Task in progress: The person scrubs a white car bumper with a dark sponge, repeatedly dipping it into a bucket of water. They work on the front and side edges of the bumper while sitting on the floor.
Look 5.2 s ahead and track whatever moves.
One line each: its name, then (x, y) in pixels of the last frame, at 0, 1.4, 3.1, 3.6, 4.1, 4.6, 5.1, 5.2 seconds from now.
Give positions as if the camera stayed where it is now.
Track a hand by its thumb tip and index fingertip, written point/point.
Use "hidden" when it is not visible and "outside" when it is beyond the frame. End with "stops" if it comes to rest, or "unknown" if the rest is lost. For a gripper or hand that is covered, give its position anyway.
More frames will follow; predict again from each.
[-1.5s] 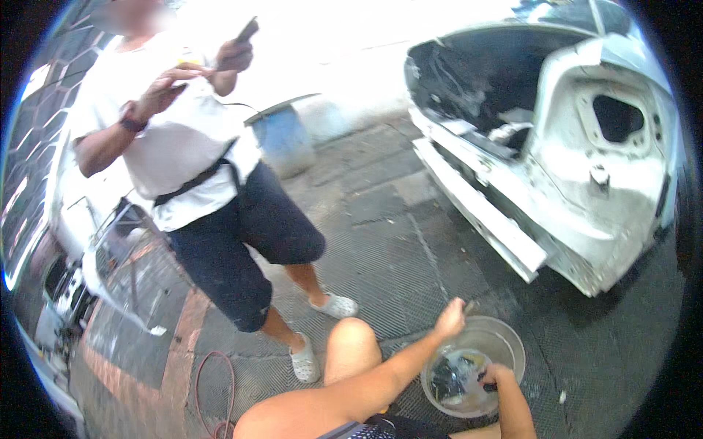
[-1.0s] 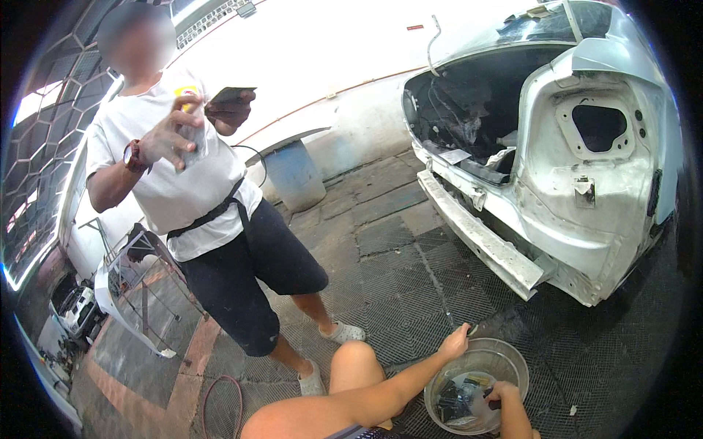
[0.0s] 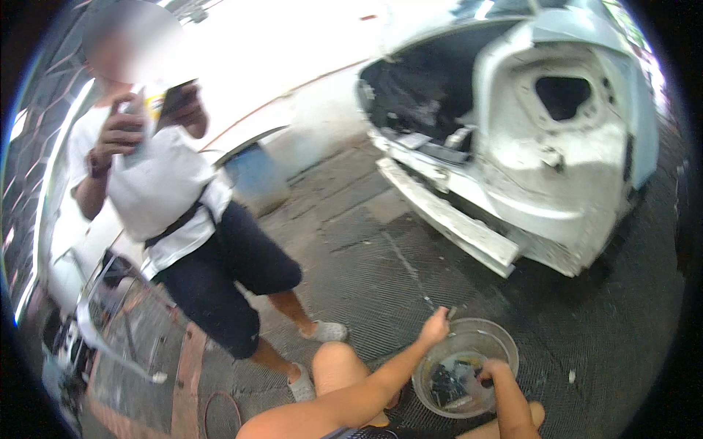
dark cloth sponge: (484, 379) (491, 381) (495, 381) (495, 381) (495, 381) (491, 381) (498, 361) (504, 364)
small dark sanding pad: (450, 313) (489, 320) hidden hidden (491, 318) (491, 323) (482, 319) (484, 319)
left hand: (443, 321)/(444, 312) (489, 324)/(488, 316) (486, 321)/(488, 306) (480, 323)/(484, 311) stops
right hand: (475, 385)/(483, 376) (493, 377)/(502, 368) unknown

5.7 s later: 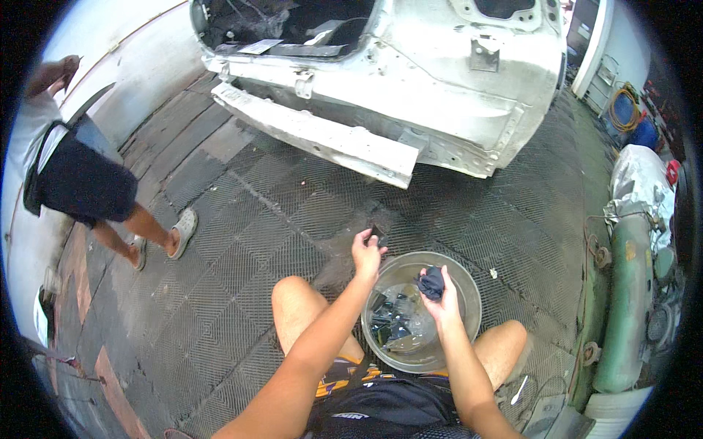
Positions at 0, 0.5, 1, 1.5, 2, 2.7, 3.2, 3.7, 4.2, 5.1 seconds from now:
dark cloth sponge: (431, 283) (419, 226) (458, 100) (454, 99) (452, 96) (459, 95) (463, 94) (467, 95) (471, 97) (463, 95)
small dark sanding pad: (376, 234) (376, 168) (374, 78) (367, 79) (344, 85) hidden hidden hidden hidden (437, 133)
left hand: (374, 235)/(372, 229) (410, 227)/(420, 220) (388, 92)/(370, 77) (373, 88)/(358, 73) (361, 96)/(337, 87) (386, 110)/(394, 104) (356, 105)/(365, 99) (311, 93)/(324, 72) (339, 100)/(358, 77) (436, 137)/(440, 135)
right hand: (451, 265)/(436, 269) (403, 225)/(413, 222) (466, 111)/(448, 102) (455, 108)/(439, 94) (447, 108)/(435, 93) (446, 100)/(435, 87) (448, 101)/(439, 89) (454, 103)/(443, 92) (457, 104)/(447, 93) (447, 100)/(437, 89)

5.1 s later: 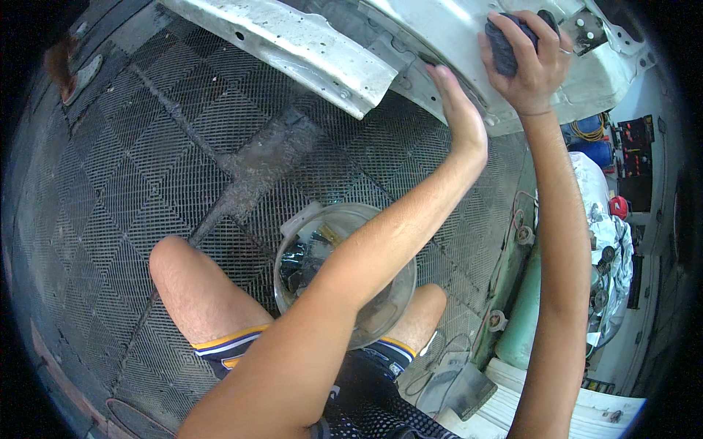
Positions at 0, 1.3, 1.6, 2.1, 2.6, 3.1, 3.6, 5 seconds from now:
dark cloth sponge: (514, 42) (510, 60) (510, 67) (507, 70) hidden hidden hidden hidden
small dark sanding pad: (432, 60) hidden (419, 87) (437, 99) (454, 112) (437, 105) (451, 115) hidden
left hand: (436, 67)/(428, 62) (479, 101)/(449, 77) (460, 93)/(426, 71) unknown
right hand: (483, 33)/(489, 14) (487, 33)/(515, 20) (488, 35)/(514, 19) (498, 32)/(506, 18) (491, 30)/(501, 15) (495, 30)/(504, 16) (488, 28)/(500, 12) (496, 30)/(507, 18)

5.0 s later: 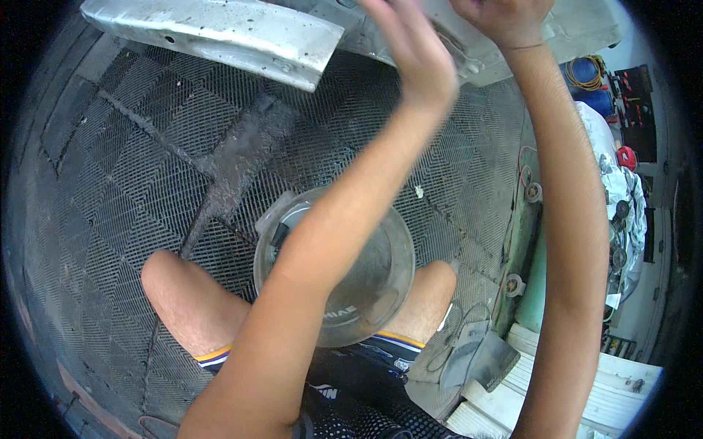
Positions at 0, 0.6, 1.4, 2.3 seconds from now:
dark cloth sponge: hidden outside outside (309, 222)
small dark sanding pad: hidden outside (357, 77) (198, 194)
left hand: outside outside (347, 73)/(353, 65) (195, 195)/(196, 185)
right hand: outside outside outside (299, 235)/(301, 220)

